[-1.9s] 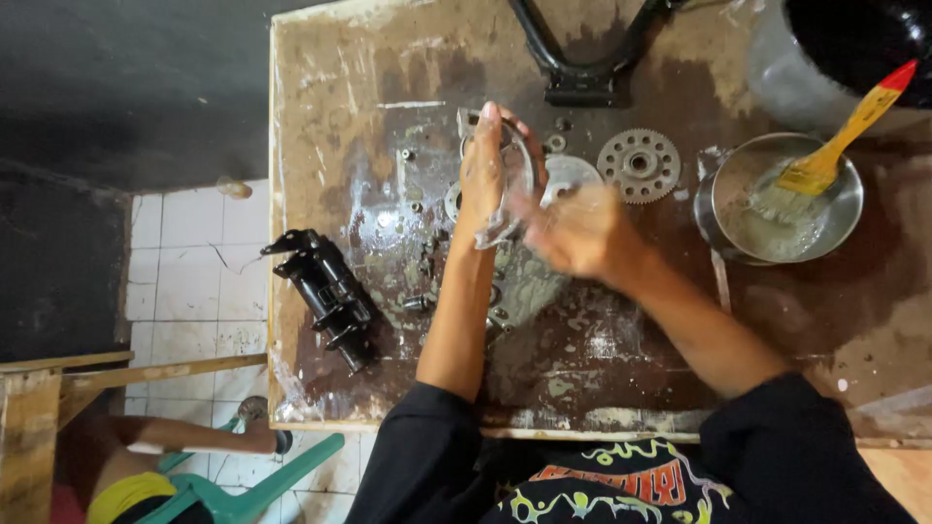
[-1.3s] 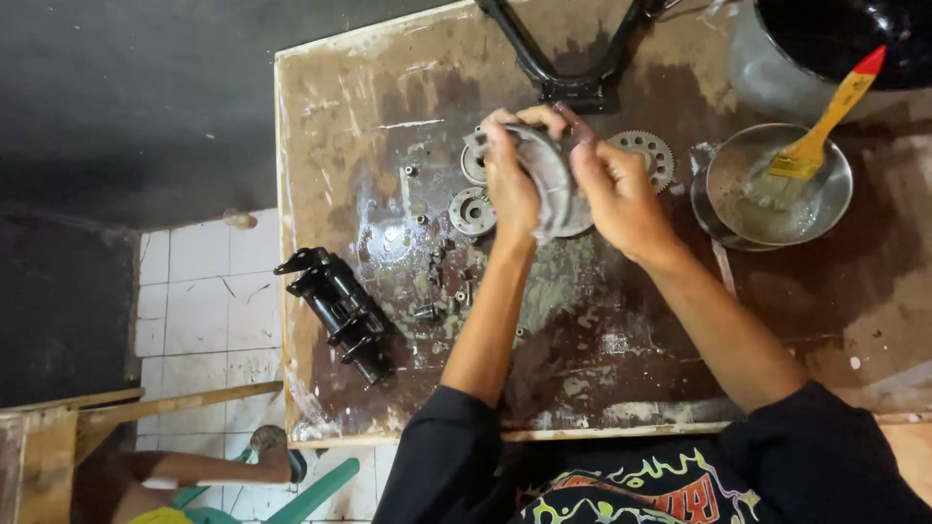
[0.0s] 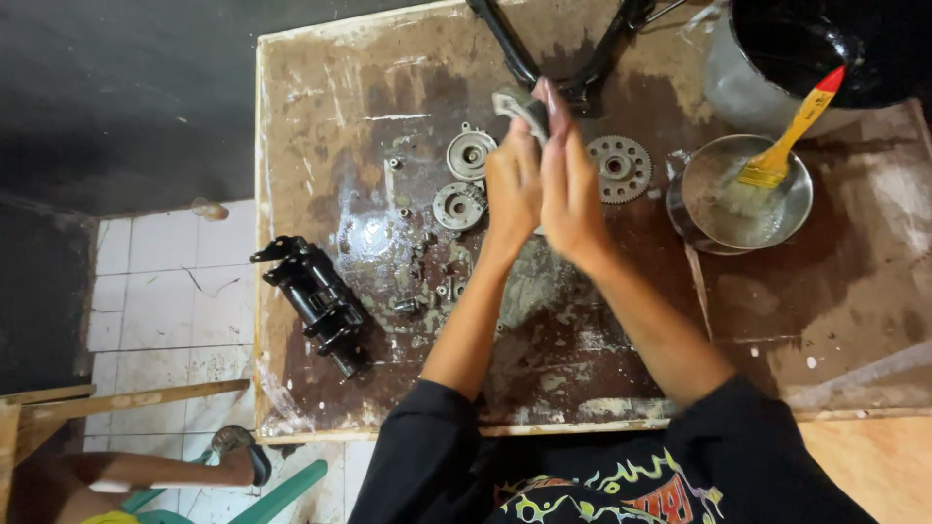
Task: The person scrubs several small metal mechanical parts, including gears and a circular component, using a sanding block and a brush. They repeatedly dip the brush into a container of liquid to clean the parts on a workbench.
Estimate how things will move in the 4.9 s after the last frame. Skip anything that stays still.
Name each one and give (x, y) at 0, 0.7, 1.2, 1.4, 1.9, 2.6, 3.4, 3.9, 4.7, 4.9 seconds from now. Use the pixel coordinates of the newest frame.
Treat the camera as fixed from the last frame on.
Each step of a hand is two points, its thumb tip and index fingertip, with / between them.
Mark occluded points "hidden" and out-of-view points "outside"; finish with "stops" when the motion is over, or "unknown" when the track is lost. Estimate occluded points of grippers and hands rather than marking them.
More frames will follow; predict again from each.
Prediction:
curved metal brake shoe: (527, 116) (522, 109) (527, 132) (535, 139) (517, 135) (522, 148) (585, 124) (581, 146) (577, 130) (572, 126)
reddish sanding block: (552, 108) (536, 116) (696, 140) hidden hidden hidden (555, 177) (583, 96) (605, 91) (671, 68)
left hand: (529, 128)/(546, 117) (512, 122)/(551, 103) (536, 113)/(559, 118) (551, 121)/(564, 118) (527, 113)/(543, 116) (504, 111)/(532, 114) (577, 143)/(581, 118) (574, 127)/(578, 126) (577, 136)/(573, 119) (565, 126)/(571, 114)
right hand: (554, 139)/(548, 87) (534, 155)/(544, 99) (689, 161)/(700, 133) (716, 184)/(712, 163) (719, 199)/(727, 173) (747, 166)/(752, 171) (587, 186)/(562, 159) (595, 155)/(579, 106) (618, 110)/(607, 86) (663, 81)/(658, 69)

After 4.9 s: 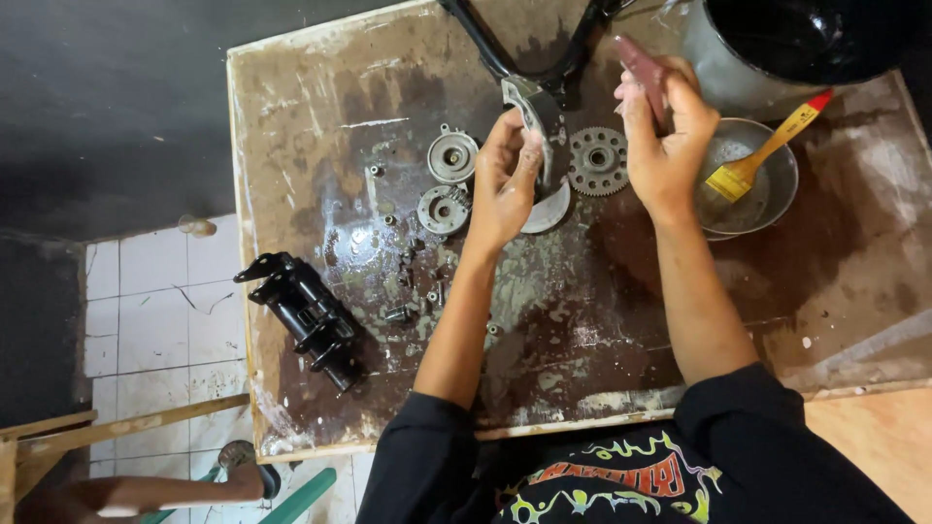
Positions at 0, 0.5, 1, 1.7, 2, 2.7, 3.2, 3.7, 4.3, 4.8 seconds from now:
curved metal brake shoe: (546, 134) (516, 149) (520, 140) (516, 145) (516, 145) (532, 134) (525, 131) (508, 131) (512, 134) (516, 145)
reddish sanding block: (642, 73) (547, 137) (549, 122) (549, 130) (537, 125) (522, 149) (510, 165) (585, 69) (596, 79) (530, 129)
left hand: (539, 135)/(544, 122) (493, 125)/(525, 177) (491, 115)/(526, 174) (490, 119)/(527, 163) (487, 118)/(528, 157) (496, 121)/(533, 160) (492, 118)/(548, 133) (477, 116)/(540, 115) (495, 117)/(534, 116) (497, 121)/(538, 120)
right hand: (635, 86)/(628, 74) (562, 149)/(549, 119) (562, 146)/(542, 105) (571, 138)/(542, 104) (543, 152)/(514, 117) (547, 163)/(521, 135) (546, 156)/(511, 129) (586, 102)/(580, 49) (597, 95)/(605, 84) (550, 136)/(559, 129)

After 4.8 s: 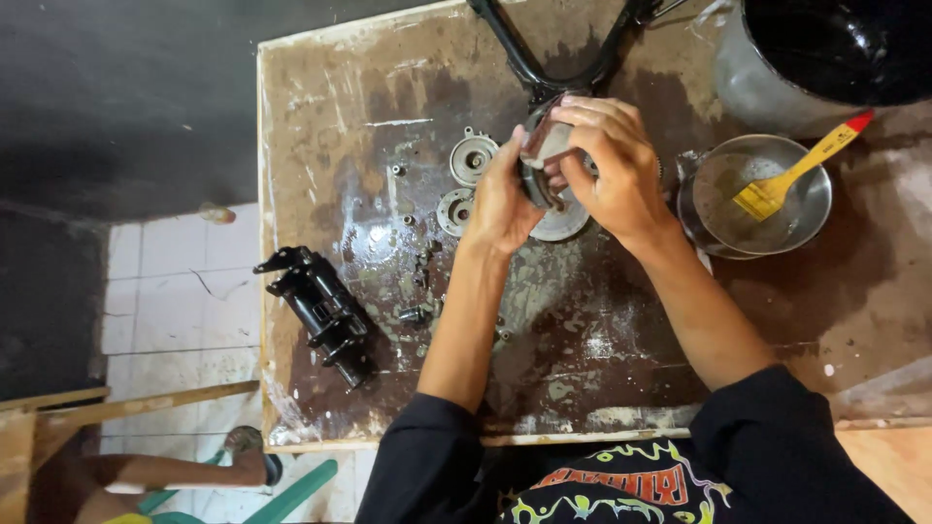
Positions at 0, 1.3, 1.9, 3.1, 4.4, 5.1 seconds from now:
curved metal brake shoe: (533, 151) (546, 165) (545, 158) (544, 118) (569, 99) (538, 127)
reddish sanding block: (548, 137) (555, 167) (556, 154) (532, 172) (544, 150) (633, 141)
left hand: (515, 127)/(556, 128) (529, 137)/(566, 173) (524, 131)/(550, 173) (542, 161)/(527, 122) (523, 136)/(563, 141) (510, 126)/(551, 117)
right hand: (567, 145)/(576, 138) (571, 171)/(563, 164) (569, 171)/(561, 157) (557, 164)/(557, 168) (578, 154)/(556, 138) (616, 119)/(635, 118)

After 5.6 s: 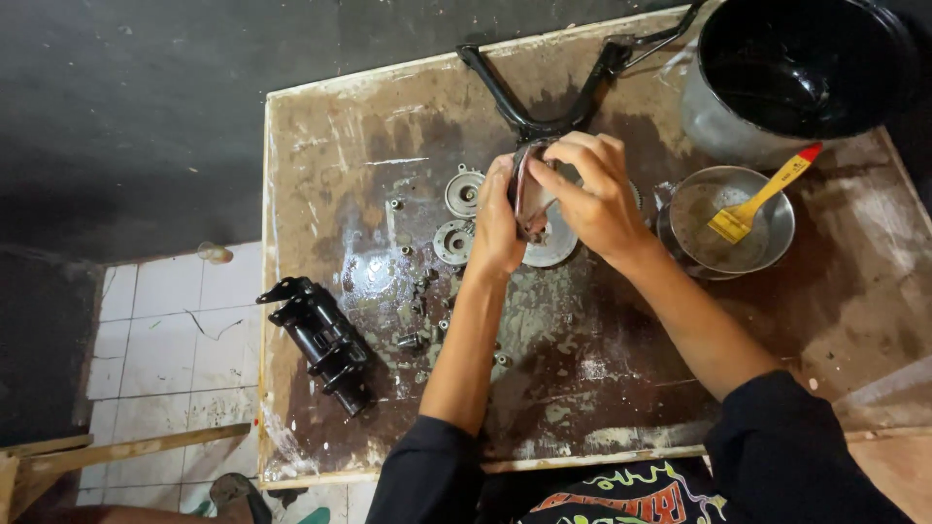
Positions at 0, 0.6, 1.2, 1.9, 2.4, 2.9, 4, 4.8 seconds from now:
curved metal brake shoe: (521, 182) (503, 184) (499, 179) (512, 183) (513, 183) (514, 190) (515, 173) (493, 175)
reddish sanding block: (533, 189) (515, 193) (509, 195) (524, 177) (526, 171) (531, 173) (558, 126) (568, 138)
left hand: (500, 164)/(529, 165) (488, 164)/(508, 172) (488, 160)/(505, 163) (496, 160)/(523, 164) (499, 161)/(523, 169) (503, 164)/(524, 174) (508, 166)/(531, 160) (467, 163)/(507, 167)
right hand: (540, 189)/(525, 176) (531, 178)/(515, 167) (525, 185)/(506, 174) (533, 178)/(518, 164) (527, 178)/(525, 166) (521, 176)/(527, 172) (556, 161)/(543, 135) (569, 161)/(560, 155)

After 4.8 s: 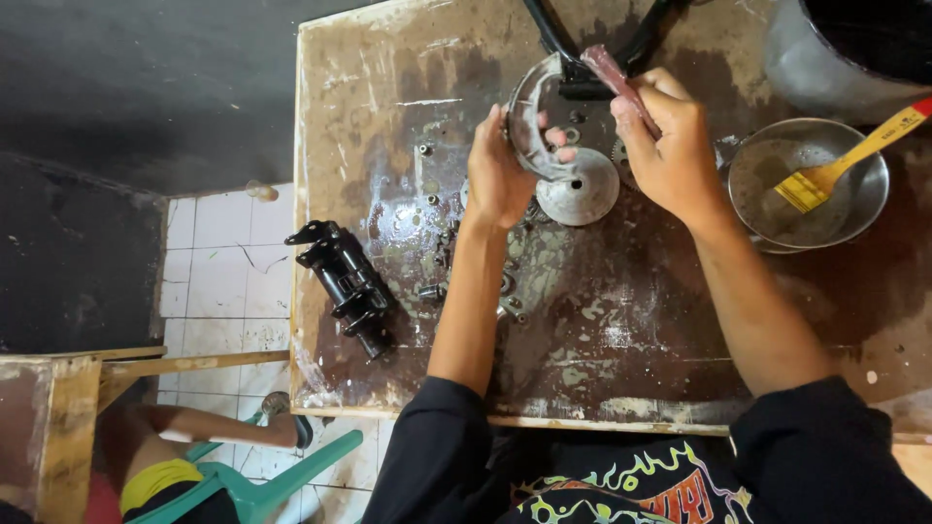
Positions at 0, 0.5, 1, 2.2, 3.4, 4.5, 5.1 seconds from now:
curved metal brake shoe: (526, 122) (547, 112) (539, 120) (547, 168) (588, 149) (572, 163) (577, 170)
reddish sanding block: (616, 82) (549, 141) (541, 172) (563, 147) (601, 134) (576, 141) (585, 144)
left hand: (497, 107)/(542, 113) (519, 107)/(554, 106) (511, 105)/(542, 127) (529, 126)/(572, 141) (591, 167)/(580, 149) (561, 120)/(596, 157) (573, 138)/(593, 175)
right hand: (613, 111)/(604, 102) (556, 169)/(550, 143) (558, 195)/(551, 168) (574, 144)/(566, 107) (594, 170)/(587, 131) (591, 159)/(585, 113) (589, 170)/(577, 142)

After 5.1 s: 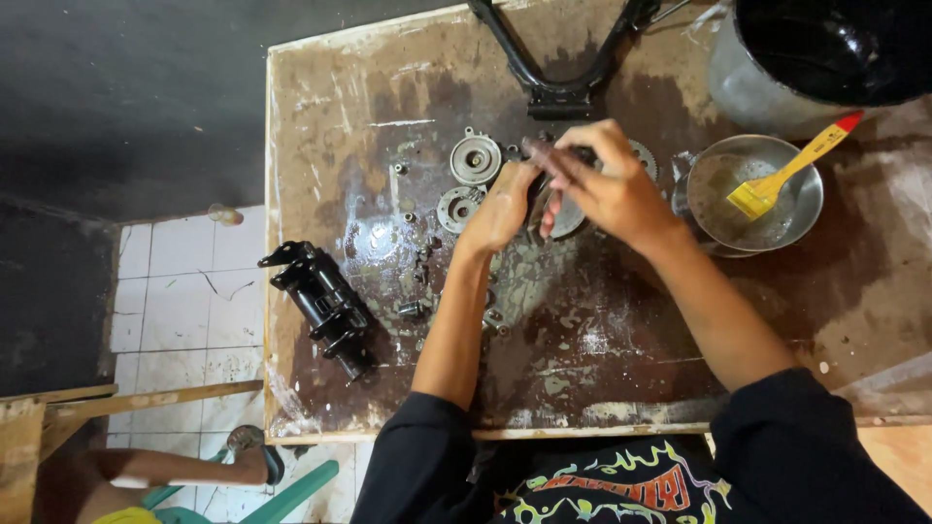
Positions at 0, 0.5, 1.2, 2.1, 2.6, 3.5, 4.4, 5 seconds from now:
curved metal brake shoe: (543, 186) (542, 175) (551, 170) (573, 180) (557, 161) (517, 158) (549, 161) (557, 162)
reddish sanding block: (549, 162) (525, 167) (556, 144) (589, 121) (583, 141) (532, 152) (557, 211) (544, 218)
left hand: (538, 157)/(558, 190) (523, 153)/(548, 152) (532, 152)/(567, 142) (595, 188)/(559, 177) (517, 145)/(517, 145) (482, 169)/(538, 114) (531, 141)/(555, 174) (539, 147)/(569, 149)
right hand: (554, 186)/(542, 160) (537, 167)/(533, 141) (564, 166)/(552, 114) (604, 140)/(584, 126) (573, 154)/(556, 137) (553, 174)/(541, 136) (584, 213)/(578, 197) (566, 214)/(551, 193)

